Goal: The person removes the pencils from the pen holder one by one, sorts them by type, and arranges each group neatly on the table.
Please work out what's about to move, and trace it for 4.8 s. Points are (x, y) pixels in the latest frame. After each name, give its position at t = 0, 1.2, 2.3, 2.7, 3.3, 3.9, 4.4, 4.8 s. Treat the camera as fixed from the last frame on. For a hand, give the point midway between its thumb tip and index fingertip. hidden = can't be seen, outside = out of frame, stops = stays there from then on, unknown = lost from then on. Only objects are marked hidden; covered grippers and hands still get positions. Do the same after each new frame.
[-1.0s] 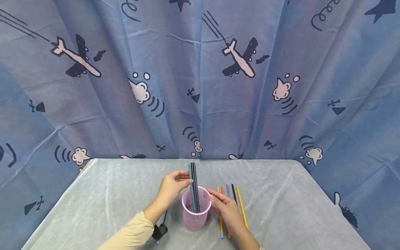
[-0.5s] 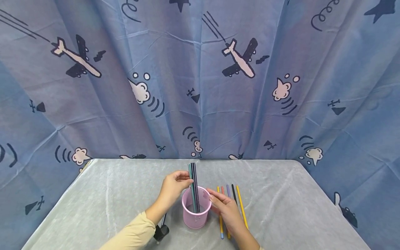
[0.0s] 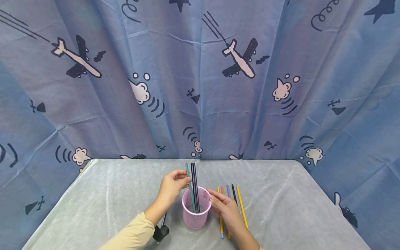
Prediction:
green pencil: (191, 188) (176, 173) (153, 182) (152, 188) (151, 199) (150, 204) (151, 208) (151, 209)
left hand: (197, 176) (177, 156) (162, 166) (163, 171) (165, 180) (164, 187) (165, 191) (164, 193)

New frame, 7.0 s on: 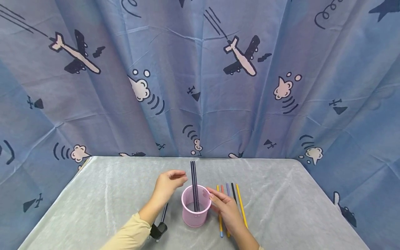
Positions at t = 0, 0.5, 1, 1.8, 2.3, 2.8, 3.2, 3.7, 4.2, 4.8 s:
dark blue striped pencil: (194, 187) (193, 187) (194, 187) (187, 182) (185, 180) (179, 173) (169, 170) (156, 174) (150, 181) (145, 192)
left hand: (193, 175) (200, 174) (201, 174) (194, 168) (192, 166) (184, 158) (173, 154) (161, 158) (158, 163) (159, 173)

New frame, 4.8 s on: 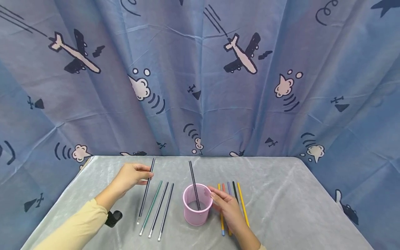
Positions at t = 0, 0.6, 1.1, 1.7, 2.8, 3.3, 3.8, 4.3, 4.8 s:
dark blue striped pencil: (146, 191) (145, 195) (142, 200) (143, 206) (146, 209) (151, 205) stops
left hand: (160, 172) (160, 178) (158, 182) (159, 188) (158, 192) (165, 180) (182, 178) (194, 177) (198, 174)

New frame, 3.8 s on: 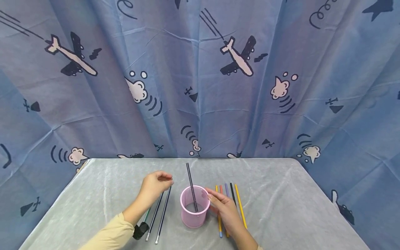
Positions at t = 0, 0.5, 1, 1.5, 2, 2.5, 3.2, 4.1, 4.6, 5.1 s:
dark blue striped pencil: (193, 187) (193, 187) (193, 187) (192, 188) (192, 188) (190, 182) (172, 176) (152, 189) (145, 192) (140, 198)
left hand: (180, 180) (191, 178) (196, 176) (198, 178) (199, 178) (196, 169) (175, 162) (161, 172) (157, 175) (155, 181)

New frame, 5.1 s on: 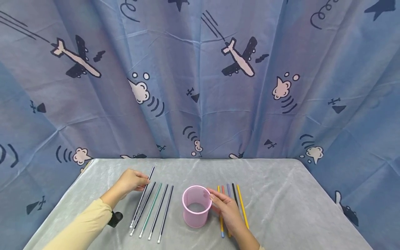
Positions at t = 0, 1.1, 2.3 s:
dark blue striped pencil: (143, 197) (137, 206) (136, 207)
left hand: (157, 181) (152, 192) (149, 193)

